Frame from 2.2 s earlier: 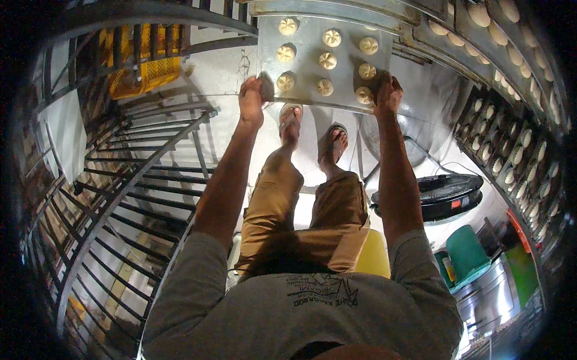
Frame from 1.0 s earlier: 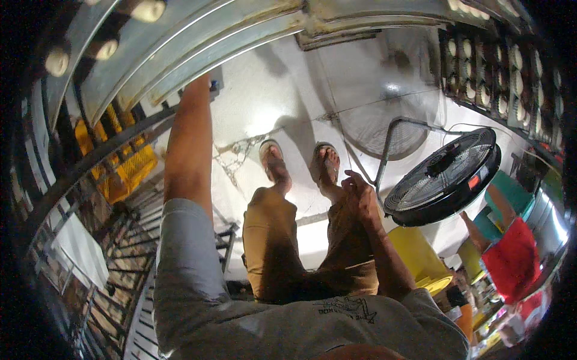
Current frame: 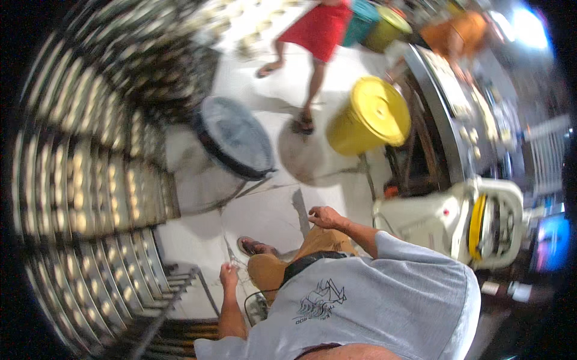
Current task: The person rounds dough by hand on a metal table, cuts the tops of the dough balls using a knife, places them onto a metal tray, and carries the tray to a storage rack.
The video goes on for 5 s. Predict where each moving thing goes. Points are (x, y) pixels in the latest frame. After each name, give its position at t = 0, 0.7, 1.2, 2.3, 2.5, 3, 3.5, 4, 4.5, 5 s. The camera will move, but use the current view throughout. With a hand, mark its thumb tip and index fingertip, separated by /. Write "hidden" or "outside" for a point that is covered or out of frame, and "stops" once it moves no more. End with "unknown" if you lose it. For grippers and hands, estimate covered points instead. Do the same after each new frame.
black-handled knife: hidden (463, 160) (463, 160) (463, 160) (463, 160) (463, 160) (463, 160) (463, 160) (457, 167) (461, 173)
scored dough ball: hidden (464, 133) (462, 134) (449, 96) stops
left hand: (234, 264)/(227, 263) (366, 158)/(360, 152) (420, 117)/(418, 115) (441, 99)/(446, 92) (443, 102)/(447, 93) (439, 98)/(444, 91) (443, 101)/(447, 95) (441, 100)/(449, 96) (468, 149)/(475, 145) (471, 152)/(471, 151)
right hand: (308, 219)/(311, 214) (431, 173)/(430, 170) (454, 138)/(458, 139) (448, 109)/(451, 109) (455, 106)/(459, 108) (456, 107)/(461, 109) (447, 108)/(450, 108) (447, 107)/(450, 108) (458, 172)/(463, 172) (456, 174)/(461, 175)

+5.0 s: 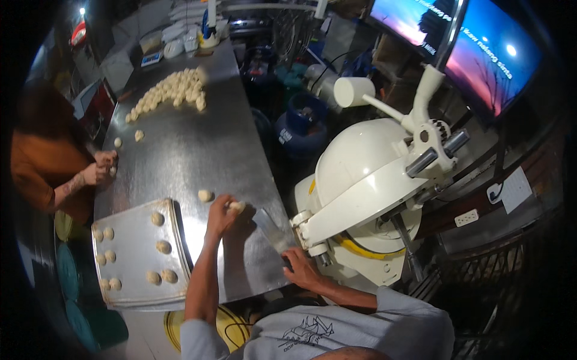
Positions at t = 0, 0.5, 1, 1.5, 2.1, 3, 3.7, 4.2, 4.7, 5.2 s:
black-handled knife: (275, 236) (241, 195) stops
dough ball: (222, 249) (225, 265) hidden hidden hidden hidden hidden hidden hidden hidden
dough ball: (236, 207) (233, 252) hidden hidden hidden hidden hidden hidden hidden hidden
left hand: (235, 207)/(234, 202) (230, 261)/(224, 252) (228, 261)/(226, 258) (229, 258)/(227, 252) (229, 260)/(224, 251) (222, 270)/(215, 262) (225, 270)/(220, 262) (233, 269)/(228, 261) (236, 249)/(231, 238) (235, 254)/(231, 243)
right hand: (285, 267)/(284, 253) (227, 258)/(224, 243) (237, 260)/(235, 255) (236, 252)/(234, 246) (236, 253)/(233, 250) (270, 268)/(268, 266) (268, 263)/(266, 261) (268, 267)/(266, 264) (246, 246)/(244, 242) (244, 243)/(242, 239)

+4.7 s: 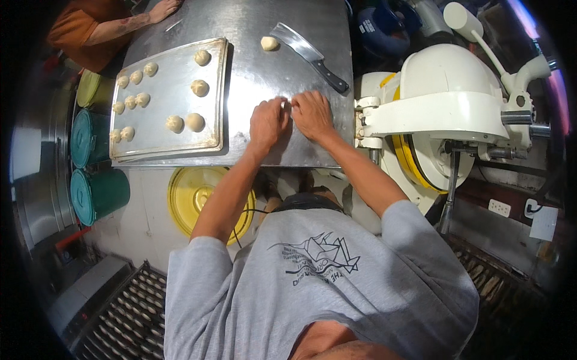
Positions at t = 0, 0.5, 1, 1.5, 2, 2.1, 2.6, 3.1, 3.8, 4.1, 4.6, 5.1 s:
dough ball: hidden hidden hidden hidden hidden (323, 136) hidden hidden hidden (315, 122) stops
left hand: (283, 112)/(283, 98) (280, 117)/(280, 103) (272, 121)/(272, 110) (265, 135)/(264, 131) (270, 135)/(270, 129) (262, 137)/(264, 132) (277, 121)/(276, 116) (271, 106)/(268, 101) (282, 117)/(280, 111) (263, 129)/(265, 121) (266, 123)/(267, 111) (272, 137)/(270, 114)
right hand: (296, 111)/(295, 107) (295, 107)/(294, 103) (304, 114)/(304, 110) (317, 137)/(316, 133) (313, 135)/(312, 131) (319, 134)/(319, 130) (301, 122)/(302, 118) (282, 100)/(282, 97) (291, 108)/(291, 104) (310, 119)/(309, 115) (299, 118)/(301, 113) (323, 78)/(325, 59)

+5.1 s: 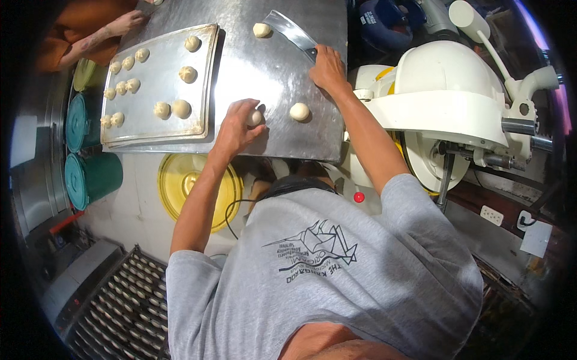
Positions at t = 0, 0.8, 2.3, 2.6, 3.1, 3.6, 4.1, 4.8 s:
black-handled knife: (299, 40) (269, 132) (256, 134) (262, 143) (256, 143) (297, 132) (300, 124) (307, 141)
left hand: (259, 125)/(257, 101) (258, 121)/(246, 111) (261, 125)/(251, 111) (263, 126)/(251, 108) (263, 127)/(253, 111) (263, 116)/(246, 94) (301, 117)/(295, 103) (303, 125)/(297, 108)
right hand: (315, 66)/(320, 47) (293, 153)/(302, 144) (282, 144)/(294, 140) (298, 157)/(307, 152) (286, 148)/(299, 145) (328, 151)/(337, 146) (317, 138)/(327, 134) (332, 164)/(341, 162)

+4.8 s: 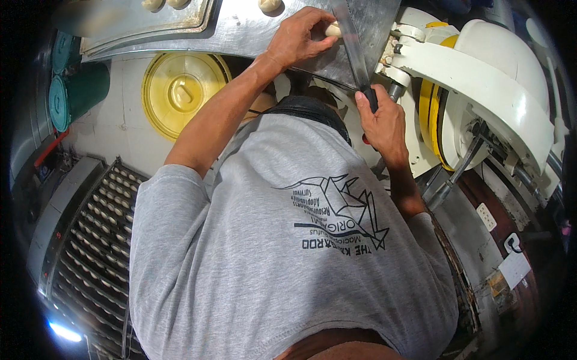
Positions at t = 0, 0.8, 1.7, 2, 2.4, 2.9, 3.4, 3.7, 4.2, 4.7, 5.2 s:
black-handled knife: (355, 54) (357, 61) outside outside outside outside outside outside hidden hidden hidden
dough ball: (270, 4) (270, 4) (270, 4) (270, 4) (269, 4) outside stops
dough ball: (334, 31) (332, 33) (330, 34) outside outside outside outside stops
left hand: (334, 39)/(332, 18) (332, 44)/(327, 19) (332, 47)/(335, 16) outside outside outside outside outside outside stops
right hand: (358, 94)/(367, 96) (356, 99)/(364, 99) (357, 31)/(367, 11) (352, 28)/(364, 4) (273, 18)/outside outside outside (354, 30)/(371, 19) outside unknown

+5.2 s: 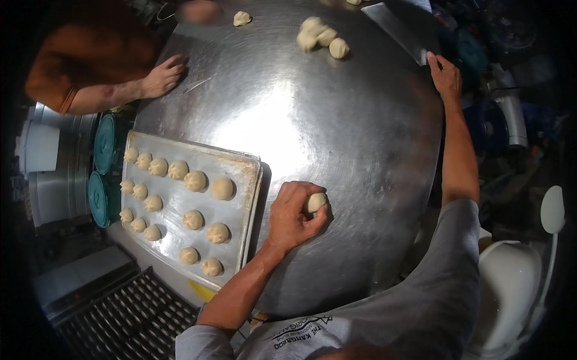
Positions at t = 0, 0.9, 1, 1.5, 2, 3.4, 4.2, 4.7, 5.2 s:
black-handled knife: (402, 36) (374, 44) (389, 53) (379, 148) stops
dough ball: (316, 202) (320, 194) (320, 192) (314, 183) (306, 260) hidden hidden hidden hidden
small dough piece: hidden (289, 148) (289, 148) (289, 148) (361, 278) hidden hidden hidden hidden
clump of dough pieces: (323, 37) (350, 143) (350, 143) (350, 143) (350, 143) (350, 143) (350, 143) hidden hidden
left hand: (322, 206)/(319, 192) (325, 201)/(320, 186) (323, 198)/(317, 185) (322, 190)/(314, 175) (309, 267)/(304, 257) (309, 256)/(309, 252) (317, 261)/(314, 252) (328, 255)/(329, 246) (316, 256)/(317, 248)
right hand: (428, 54)/(433, 56) (377, 38)/(391, 24) (395, 60)/(406, 50) (310, 140)/(300, 114) (353, 278)/(356, 270) (357, 250)/(357, 244) (354, 260)/(354, 255) (353, 238)/(354, 230) (349, 246)/(351, 241)

